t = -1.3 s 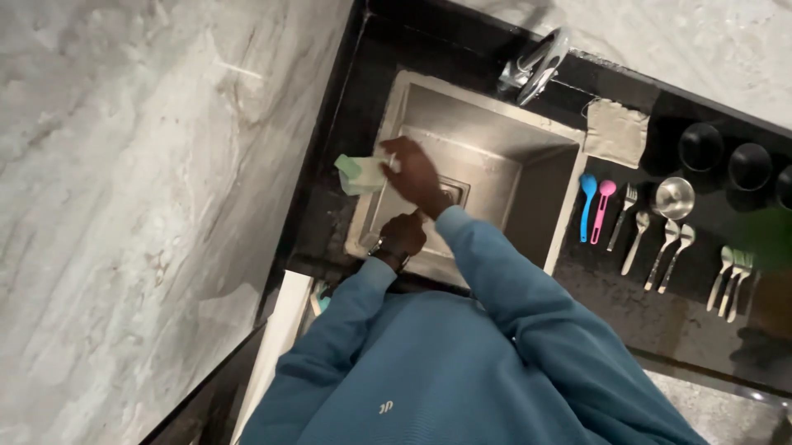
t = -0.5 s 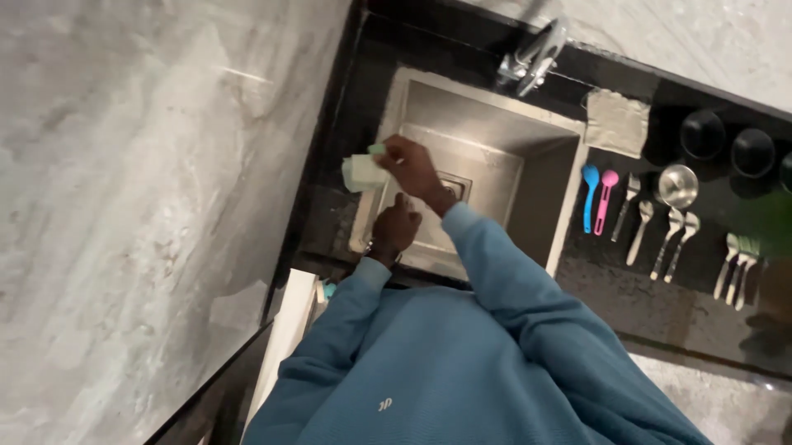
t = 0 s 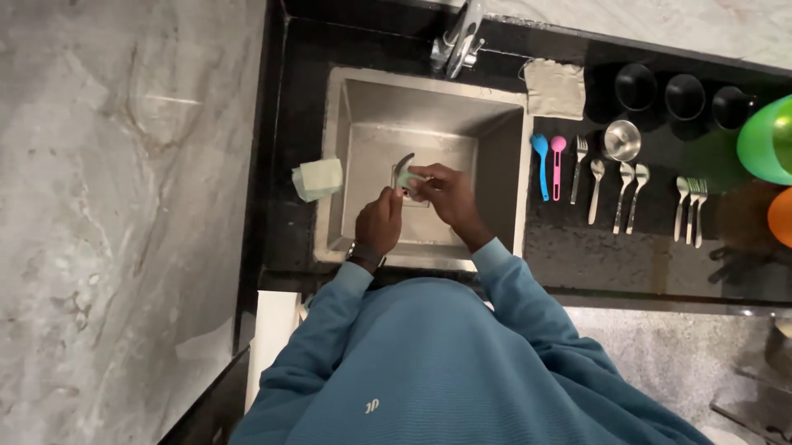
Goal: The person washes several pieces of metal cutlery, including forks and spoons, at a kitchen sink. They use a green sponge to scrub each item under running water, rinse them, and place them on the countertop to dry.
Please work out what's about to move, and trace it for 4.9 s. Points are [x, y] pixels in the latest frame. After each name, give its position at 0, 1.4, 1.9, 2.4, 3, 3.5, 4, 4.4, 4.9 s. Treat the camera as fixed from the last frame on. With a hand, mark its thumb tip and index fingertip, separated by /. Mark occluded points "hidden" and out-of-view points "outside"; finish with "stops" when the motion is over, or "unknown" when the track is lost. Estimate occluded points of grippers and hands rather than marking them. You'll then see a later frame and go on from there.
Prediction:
metal spoon: [398, 180] [420, 201] [398, 193] [326, 194] [416, 191] [424, 204] [419, 200] [433, 212] [431, 211]
small green sponge: [406, 177] [444, 175] [422, 192] [312, 174] [322, 186] stops
left hand: [399, 192]/[396, 200] [417, 203]/[413, 228] [398, 194]/[402, 203] [332, 197]/[341, 202] [420, 198]/[419, 205] [426, 207]/[421, 208] [420, 212]/[422, 211] [431, 220]/[434, 221] [428, 214]/[431, 216]
right hand: [414, 181]/[411, 170] [423, 174]/[428, 163] [420, 171]/[409, 175] [336, 167]/[327, 157] [427, 191]/[425, 198] [443, 192]/[444, 196] [445, 190]/[442, 188] [447, 189]/[439, 191] [445, 196]/[439, 200]

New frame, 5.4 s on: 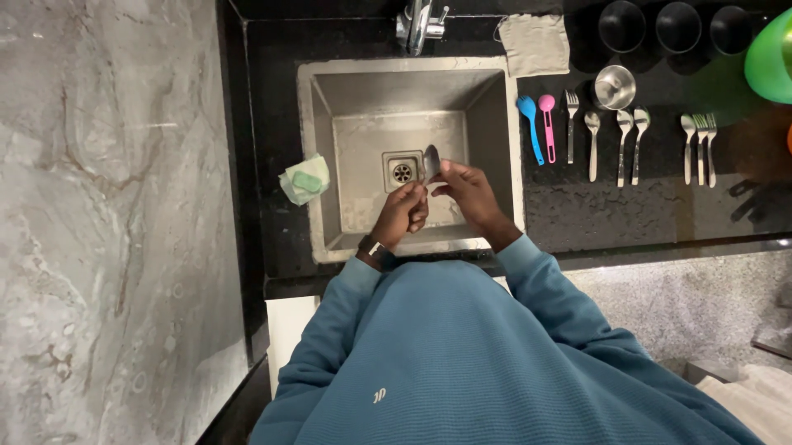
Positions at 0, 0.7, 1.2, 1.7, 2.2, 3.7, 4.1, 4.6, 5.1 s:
metal spoon: [424, 182] [427, 191] [407, 185] [408, 182] [416, 187] [401, 94] [399, 94] [402, 99] [397, 108]
chrome faucet handle: [438, 25] [438, 25] [438, 25] [438, 25] [438, 25] [422, 4] stops
left hand: [417, 184]/[421, 201] [401, 172]/[416, 174] [372, 163]/[378, 169] [368, 163]/[371, 166] [409, 179]/[409, 179] [399, 71]/[398, 68] [388, 62]/[396, 65] [385, 65]/[400, 69] [378, 61]/[384, 67]
right hand: [445, 164]/[430, 171] [424, 183]/[423, 196] [431, 195]/[425, 197] [443, 198]/[436, 194] [436, 199]/[421, 196] [412, 31]/[414, 20] [408, 37]/[412, 24] [409, 35]/[413, 26] [383, 51]/[382, 51]

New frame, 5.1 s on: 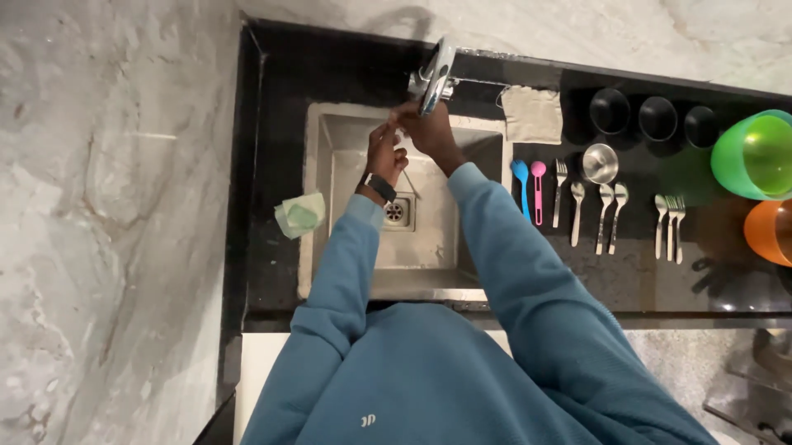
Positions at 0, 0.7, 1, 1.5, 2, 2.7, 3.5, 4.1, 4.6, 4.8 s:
metal spoon: [403, 166] [405, 171] [405, 168] [406, 145] [412, 154] [414, 160] [402, 140] [390, 139] [396, 140] [400, 138]
left hand: [390, 118]/[394, 123] [395, 123]/[409, 116] [391, 126]/[403, 124] [395, 128]/[406, 123] [409, 148]/[419, 153] [412, 157]/[417, 162] [403, 146]/[409, 153] [393, 149]/[400, 148] [402, 158]/[401, 130] [407, 158]/[409, 131]
right hand: [398, 114]/[397, 113] [399, 129]/[404, 122] [401, 122]/[404, 122] [399, 147]/[404, 132] [402, 100]/[399, 115] [394, 118]/[387, 117] [407, 114]/[398, 108] [423, 107]/[422, 109] [437, 105]/[444, 73] [444, 93]/[436, 73]

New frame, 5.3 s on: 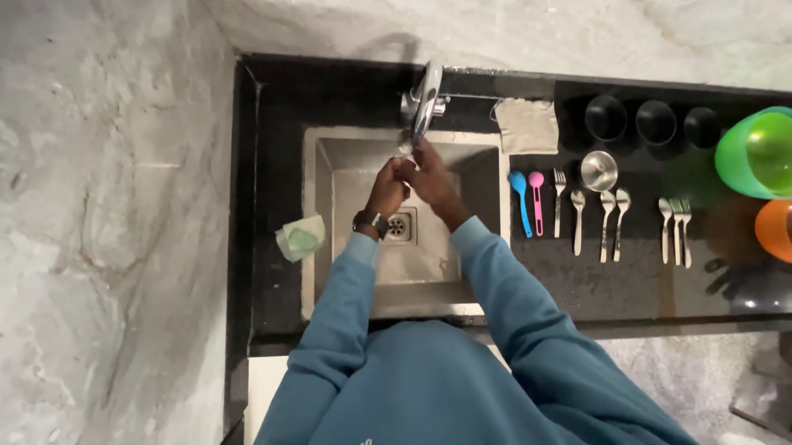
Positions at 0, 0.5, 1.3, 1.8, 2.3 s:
metal spoon: [403, 163] [400, 171] [412, 222] [469, 273] [521, 357]
chrome faucet handle: [442, 105] [438, 120] [447, 126] stops
left hand: [404, 172]/[408, 162] [401, 168]/[399, 146] [410, 221]/[412, 214] [458, 283]/[456, 282] [497, 366]/[488, 371]
right hand: [409, 154]/[410, 138] [425, 134]/[432, 117] [427, 205]/[406, 199] [491, 251]/[472, 256] [570, 347]/[536, 339]

